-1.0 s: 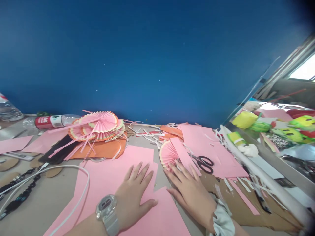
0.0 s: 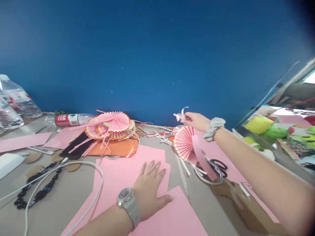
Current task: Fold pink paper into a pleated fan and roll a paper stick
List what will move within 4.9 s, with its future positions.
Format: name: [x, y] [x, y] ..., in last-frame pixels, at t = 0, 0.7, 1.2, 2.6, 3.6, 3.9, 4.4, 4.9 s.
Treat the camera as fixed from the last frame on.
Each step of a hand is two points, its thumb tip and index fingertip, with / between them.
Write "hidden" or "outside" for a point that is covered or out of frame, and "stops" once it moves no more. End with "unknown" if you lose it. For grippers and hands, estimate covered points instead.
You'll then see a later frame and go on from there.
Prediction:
small pink pleated paper fan: [185, 142] [185, 142] [185, 142] [188, 140] [199, 136] [195, 136] stops
thin pink paper strip with white backing: [180, 117] [174, 139] [166, 167] [153, 172] stops
wide pink paper strip: [204, 158] [204, 158] [204, 158] hidden [216, 147] hidden hidden hidden
left hand: [175, 197]/[167, 170] [174, 195]/[168, 170] [169, 175]/[170, 176] [158, 162]/[157, 167] stops
right hand: [181, 122]/[182, 121] [199, 122]/[194, 117] [167, 156]/[163, 143] [189, 155]/[188, 147] [217, 148]/[215, 144] [176, 151]/[174, 148] [172, 141]/[172, 141] [174, 142]/[175, 138]

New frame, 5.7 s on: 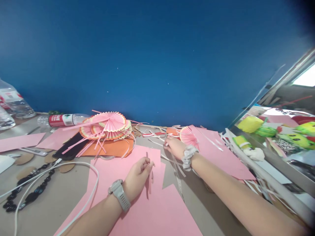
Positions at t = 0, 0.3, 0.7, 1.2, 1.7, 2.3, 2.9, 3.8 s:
thin pink paper strip with white backing: [148, 172] [147, 173] [148, 171] [148, 169] [147, 160] [146, 159] [139, 158] [141, 156]
thin pale yellow paper strip: hidden hidden hidden [158, 127] [151, 164] [154, 164] [143, 158] [146, 160]
large pink paper sheet: [171, 215] [171, 215] [171, 215] [171, 215] [171, 215] [171, 215] [169, 209] [168, 203]
left hand: [154, 162]/[153, 168] [154, 161]/[152, 167] [153, 162]/[153, 168] [155, 161]/[152, 167] [155, 164]/[155, 164] [156, 164]/[157, 169] [144, 154]/[144, 159] [148, 155]/[147, 160]
right hand: [163, 146]/[163, 143] [165, 144]/[164, 140] [175, 133]/[175, 129] [161, 128]/[162, 126] [154, 170]/[157, 174] [157, 167]/[159, 172] [164, 213]/[157, 177] [158, 132]/[158, 128]

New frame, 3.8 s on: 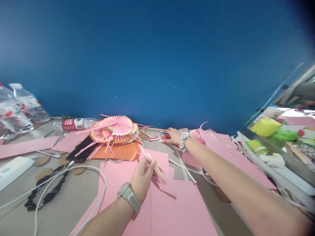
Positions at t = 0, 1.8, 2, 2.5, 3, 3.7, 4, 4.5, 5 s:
thin pale yellow paper strip: [155, 165] [156, 167] [157, 167] [157, 169] [157, 168] [157, 169] [157, 169] [161, 172] [164, 175]
left hand: [157, 160]/[155, 164] [158, 161]/[156, 164] [158, 161]/[157, 164] [158, 161]/[156, 165] [158, 161]/[156, 164] [160, 162]/[158, 165] [158, 162]/[156, 166] [168, 170]/[167, 173] [162, 167]/[163, 171]

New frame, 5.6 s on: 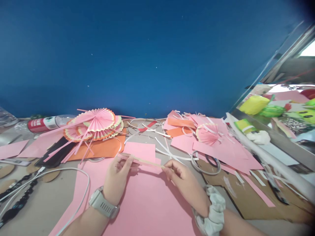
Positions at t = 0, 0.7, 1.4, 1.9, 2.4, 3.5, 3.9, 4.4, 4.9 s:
thin pink paper strip with white backing: [134, 161] [112, 154] [129, 157] stops
thin pale yellow paper strip: [149, 163] [150, 170] [165, 168] [167, 177] [168, 177] [162, 180] [162, 182] [151, 161] [148, 158]
left hand: [134, 156]/[133, 158] [127, 159]/[108, 143] [144, 170]/[142, 181] [145, 172]/[152, 172] [150, 175]/[150, 183] [155, 181]/[154, 190] [156, 182]/[157, 196] [149, 171]/[153, 179] [150, 173]/[157, 175]
right hand: [163, 167]/[165, 176] [172, 172]/[168, 176] [188, 163]/[184, 170] [188, 165]/[186, 177] unknown

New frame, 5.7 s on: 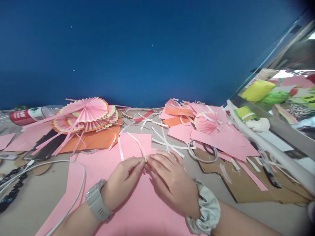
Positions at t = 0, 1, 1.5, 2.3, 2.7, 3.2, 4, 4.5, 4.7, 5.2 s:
thin pale yellow paper strip: [141, 147] [152, 157] [173, 140] [173, 170] [164, 205] [156, 174] [189, 189] [182, 219] [162, 209] [156, 195]
large pink paper sheet: [160, 211] [160, 211] [160, 211] [160, 211] [160, 211] [160, 211] [186, 216] outside stops
left hand: [145, 163]/[150, 172] [139, 160]/[143, 168] unknown
right hand: [155, 172]/[146, 160] [165, 156]/[161, 159] [186, 140]/[183, 145] [176, 172]/[174, 172] [172, 197]/[164, 184] [175, 166]/[179, 178] [209, 176]/[220, 187] [193, 211]/[201, 221] [172, 200]/[176, 208] [162, 190]/[167, 197]

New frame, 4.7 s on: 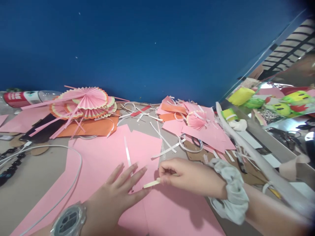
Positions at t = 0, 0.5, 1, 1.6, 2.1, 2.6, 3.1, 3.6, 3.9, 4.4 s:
thin pale yellow paper strip: [154, 183] [149, 174] [150, 174] [151, 174] [152, 172] stops
left hand: [134, 222]/[152, 187] [134, 194]/[152, 184] [136, 229]/[146, 178] [138, 215]/[143, 175] [140, 215]/[144, 175] [137, 219]/[146, 179] stops
right hand: [163, 176]/[165, 182] [154, 170]/[158, 176] [156, 171]/[159, 175] [156, 170]/[159, 175] [155, 170]/[159, 175] [154, 168]/[159, 172] stops

